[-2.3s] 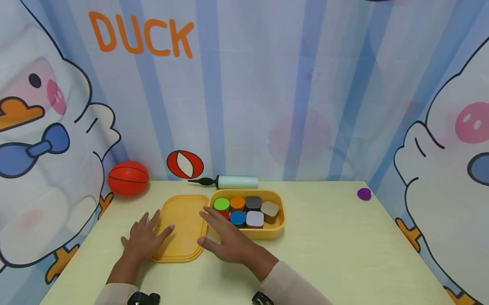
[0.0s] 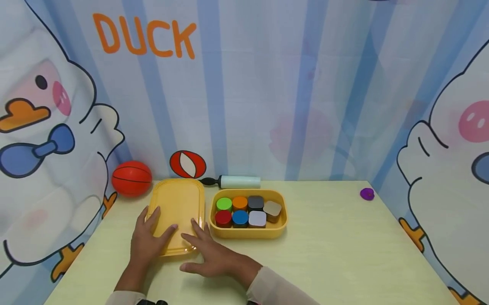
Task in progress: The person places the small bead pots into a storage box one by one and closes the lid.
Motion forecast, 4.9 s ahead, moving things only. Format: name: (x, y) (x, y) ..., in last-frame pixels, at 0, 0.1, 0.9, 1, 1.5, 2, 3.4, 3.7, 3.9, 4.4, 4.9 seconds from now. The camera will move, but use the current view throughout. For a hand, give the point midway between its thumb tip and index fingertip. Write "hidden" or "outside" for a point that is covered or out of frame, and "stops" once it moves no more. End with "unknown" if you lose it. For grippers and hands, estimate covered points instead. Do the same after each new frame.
yellow plastic box lid: (177, 215) (174, 212) (202, 190) (206, 189) (221, 190) (236, 193) (253, 187) (253, 184) (254, 180) (254, 177) (252, 181)
left hand: (172, 211) (171, 208) (197, 196) (202, 195) (214, 197) (220, 191) (218, 179) (220, 177) (225, 176) stops
right hand: (185, 241) (185, 239) (225, 203) (231, 200) (247, 194) (255, 197) (282, 173) (281, 173) (281, 171) (283, 177) (276, 183)

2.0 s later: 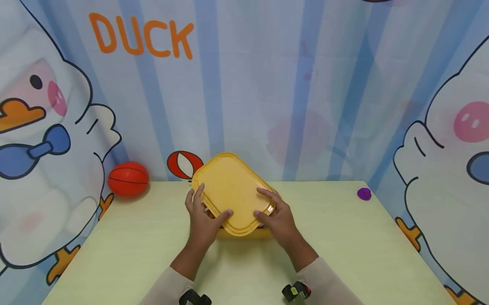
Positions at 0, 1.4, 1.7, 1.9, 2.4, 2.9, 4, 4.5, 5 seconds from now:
yellow plastic box lid: (235, 193) (251, 187) (251, 184) (252, 181) (252, 178) (250, 182) (246, 196) (247, 202) (247, 206)
left hand: (218, 192) (216, 179) (218, 178) (223, 177) (222, 175) (222, 179) (219, 199) (220, 207) (221, 209)
right hand: (254, 197) (280, 173) (279, 173) (279, 171) (281, 177) (274, 183) (271, 200) (271, 206) (272, 210)

